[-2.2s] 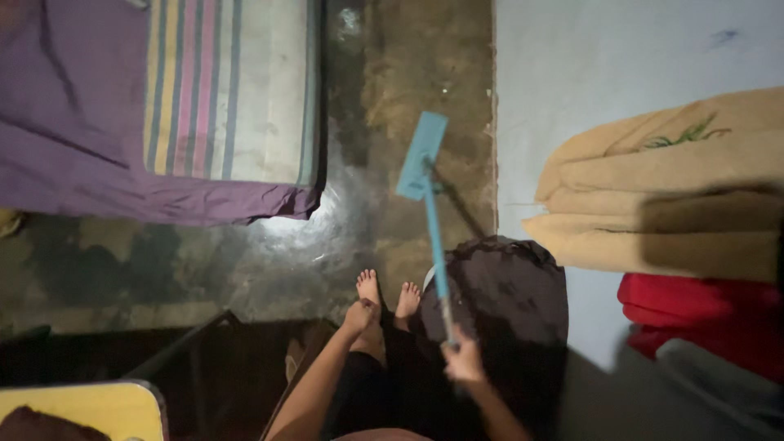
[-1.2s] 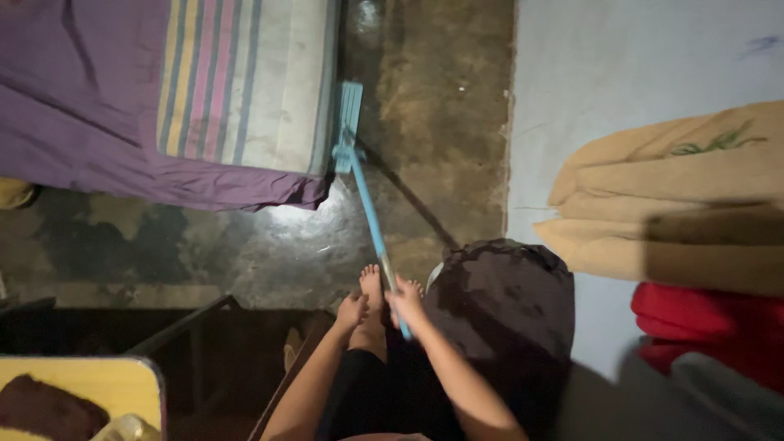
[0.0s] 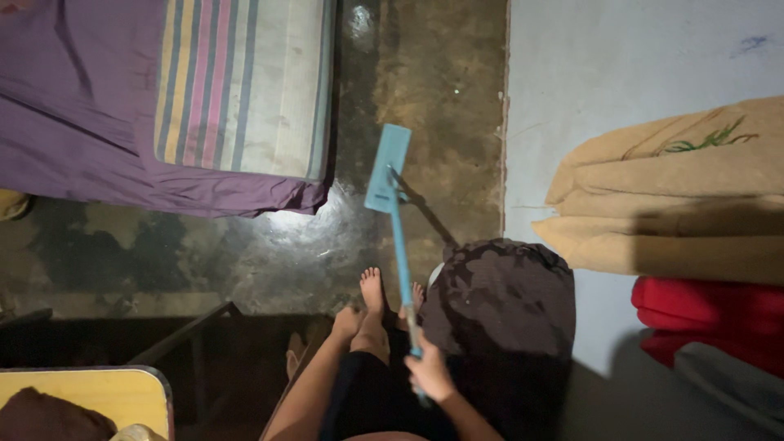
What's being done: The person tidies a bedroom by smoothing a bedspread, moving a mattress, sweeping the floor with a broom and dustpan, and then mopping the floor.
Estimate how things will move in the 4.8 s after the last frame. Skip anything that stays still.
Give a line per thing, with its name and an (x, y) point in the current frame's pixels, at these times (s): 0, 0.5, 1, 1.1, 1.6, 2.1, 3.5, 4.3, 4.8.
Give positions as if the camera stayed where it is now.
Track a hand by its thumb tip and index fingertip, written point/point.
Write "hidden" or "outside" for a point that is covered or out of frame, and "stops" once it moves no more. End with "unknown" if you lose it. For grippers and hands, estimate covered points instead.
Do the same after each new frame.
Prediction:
blue flat mop: (397, 220) (377, 184) (484, 237) (474, 234) (365, 176) (451, 201) (473, 115) outside (452, 78)
left hand: (371, 304)/(358, 307) (367, 296)/(357, 297) (360, 292)/(352, 290) (359, 292)/(348, 290) (352, 284)/(343, 282) (348, 286)/(332, 287) (402, 199)/(397, 201) (337, 151)/(333, 160) (360, 117)/(359, 122)
right hand: (409, 361)/(415, 329) (400, 283)/(408, 264) (478, 374)/(491, 353) (458, 359)/(468, 340) (366, 286)/(367, 277) (473, 319)/(480, 298) (505, 239)/(501, 231) (426, 110)/(431, 86) (467, 215)/(477, 204)

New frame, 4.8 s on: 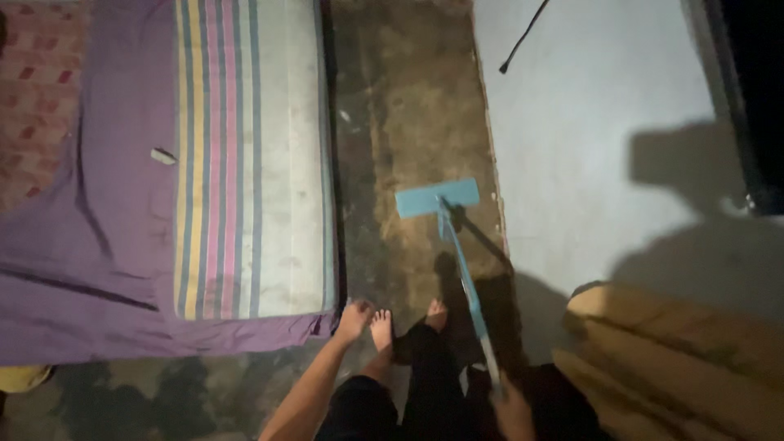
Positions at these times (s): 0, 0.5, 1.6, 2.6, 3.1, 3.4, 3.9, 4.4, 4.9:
blue flat mop: (454, 243) (465, 129) (398, 42) (453, 67) outside outside (412, 102) outside (412, 78)
left hand: (376, 301)/(375, 300) (405, 260)/(404, 266) (400, 161)/(405, 168) (418, 139)/(422, 146) (400, 132)/(396, 142) (365, 122)/(367, 133) (399, 184)/(400, 187) (381, 137)/(389, 141) (381, 166)/(387, 167)
right hand: (493, 388)/(500, 367) (495, 237)/(500, 212) (429, 134)/(435, 120) (481, 176)/(488, 159) (451, 86)/(456, 70) (412, 58)/(413, 54) (473, 220)/(470, 193) (403, 88)/(401, 79) (473, 182)/(470, 155)

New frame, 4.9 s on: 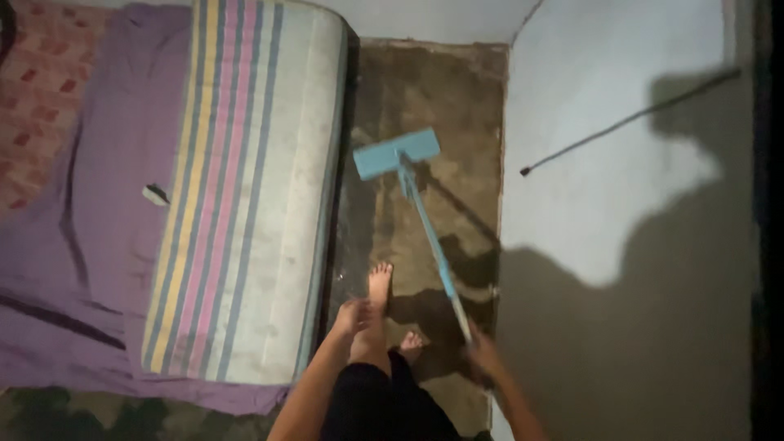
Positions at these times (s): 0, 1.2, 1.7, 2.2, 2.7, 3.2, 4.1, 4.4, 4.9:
blue flat mop: (418, 205) (399, 324) (345, 347) (379, 330) (481, 415) (501, 282) (357, 275) (287, 439) outside
left hand: (366, 295)/(373, 294) (326, 440)/(334, 434) outside outside outside outside outside outside outside
right hand: (459, 343)/(462, 306) outside/(495, 427) outside (425, 440)/(436, 421) outside (511, 376)/(518, 364) (405, 355)/(412, 320) outside outside

